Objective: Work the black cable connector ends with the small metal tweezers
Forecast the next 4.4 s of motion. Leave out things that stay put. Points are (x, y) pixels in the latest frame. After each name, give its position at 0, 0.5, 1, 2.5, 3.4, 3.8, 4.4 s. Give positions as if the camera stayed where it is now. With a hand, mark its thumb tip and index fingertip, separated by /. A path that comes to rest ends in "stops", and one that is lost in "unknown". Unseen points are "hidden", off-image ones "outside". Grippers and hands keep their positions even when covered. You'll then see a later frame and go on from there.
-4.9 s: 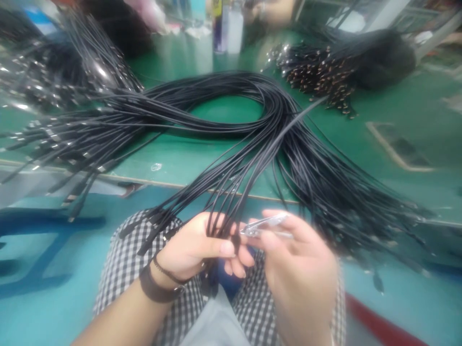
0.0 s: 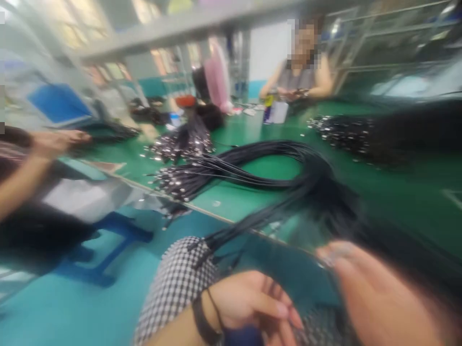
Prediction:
small metal tweezers: (331, 256) (348, 257) (318, 271) (319, 265) (319, 270) (319, 270) (316, 270)
handful of black connector cables: (271, 279) (257, 240) (272, 245) (274, 243) (268, 241) stops
left hand: (292, 314)/(299, 332) (251, 257)/(255, 275) (299, 282)/(295, 281) (301, 277)/(304, 282) (301, 278)/(287, 273) (301, 279)/(288, 276) (288, 265)/(288, 276)
right hand: (331, 254)/(326, 246) (345, 260)/(344, 246) (313, 280)/(318, 264) (312, 263)/(318, 258) (305, 276)/(321, 267) (303, 274)/(318, 264) (296, 280)/(315, 264)

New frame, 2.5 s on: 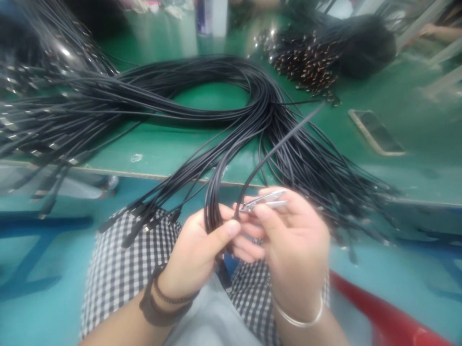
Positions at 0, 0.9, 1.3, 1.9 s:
handful of black connector cables: (214, 192) (207, 192) (207, 192) (202, 191)
left hand: (245, 220)/(248, 222) (245, 221)/(231, 219) (245, 220)/(232, 223) (231, 212)/(231, 224)
right hand: (256, 201)/(262, 194) (249, 219)/(265, 204) (247, 216)/(262, 202) (239, 226)/(259, 204)

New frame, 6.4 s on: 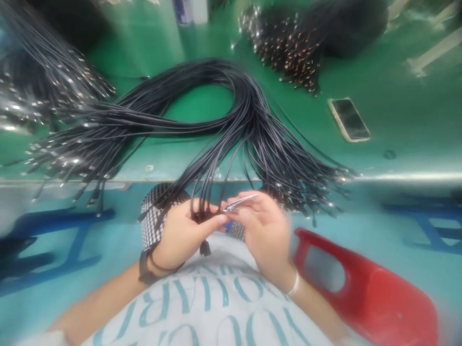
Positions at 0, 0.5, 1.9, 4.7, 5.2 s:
handful of black connector cables: (206, 190) (206, 190) (207, 195) (189, 187) (201, 191)
left hand: (227, 216)/(218, 214) (227, 216)/(217, 214) (221, 214)/(229, 216) (212, 213)/(197, 211) (226, 217)/(209, 213)
right hand: (237, 209)/(243, 196) (233, 208)/(239, 196) (231, 201)/(233, 194) unknown

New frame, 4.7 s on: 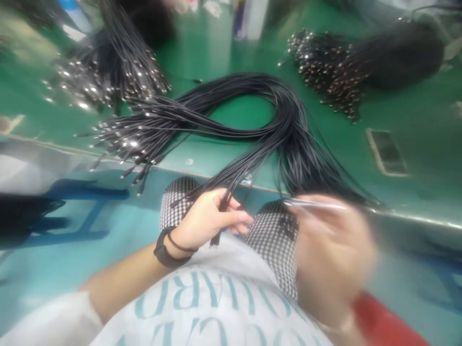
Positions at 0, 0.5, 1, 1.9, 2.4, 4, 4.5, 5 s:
small metal tweezers: hidden (277, 204) (274, 206) (273, 200) (275, 202) (414, 154) (400, 156) (441, 157)
handful of black connector cables: (232, 185) (243, 190) (242, 192) (249, 190) (249, 193) hidden hidden (238, 178)
left hand: (252, 213)/(235, 208) (265, 219)/(246, 212) (263, 220)/(245, 213) (260, 212)/(260, 214) (261, 213)/(261, 216) unknown

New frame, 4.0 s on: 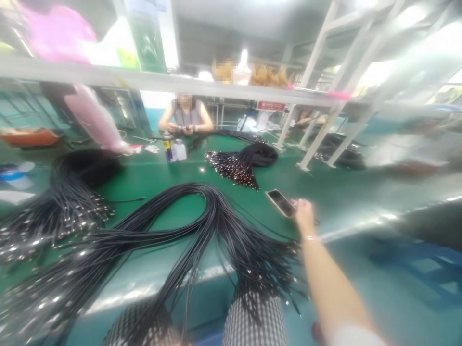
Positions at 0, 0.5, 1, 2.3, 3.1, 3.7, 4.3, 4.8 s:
small metal tweezers: (295, 203) (292, 206) (299, 205) (217, 288) (223, 284) (297, 204) (295, 203) (217, 288)
right hand: (295, 198)/(297, 198) (295, 201)/(296, 201) (297, 202)/(298, 201) (213, 294)/(215, 284) (221, 281)/(223, 274) (294, 198)/(297, 199) (292, 196)/(292, 196) (214, 294)/(216, 284)

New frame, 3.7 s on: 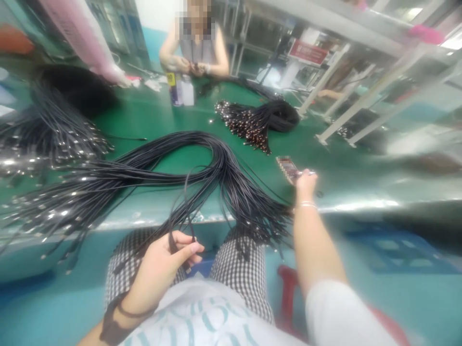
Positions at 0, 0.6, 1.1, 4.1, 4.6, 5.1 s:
small metal tweezers: (306, 173) (307, 170) (219, 229) (233, 225) (223, 234) (219, 235)
left hand: (199, 241)/(191, 242) (198, 238)/(201, 239) (205, 243)/(207, 246) (207, 254)/(206, 251) (211, 253)/(211, 252) (211, 253)/(213, 253)
right hand: (304, 167)/(307, 168) (307, 163)/(305, 164) (216, 233)/(218, 226) (231, 229)/(231, 219) (217, 241)/(223, 232) (214, 240)/(220, 233)

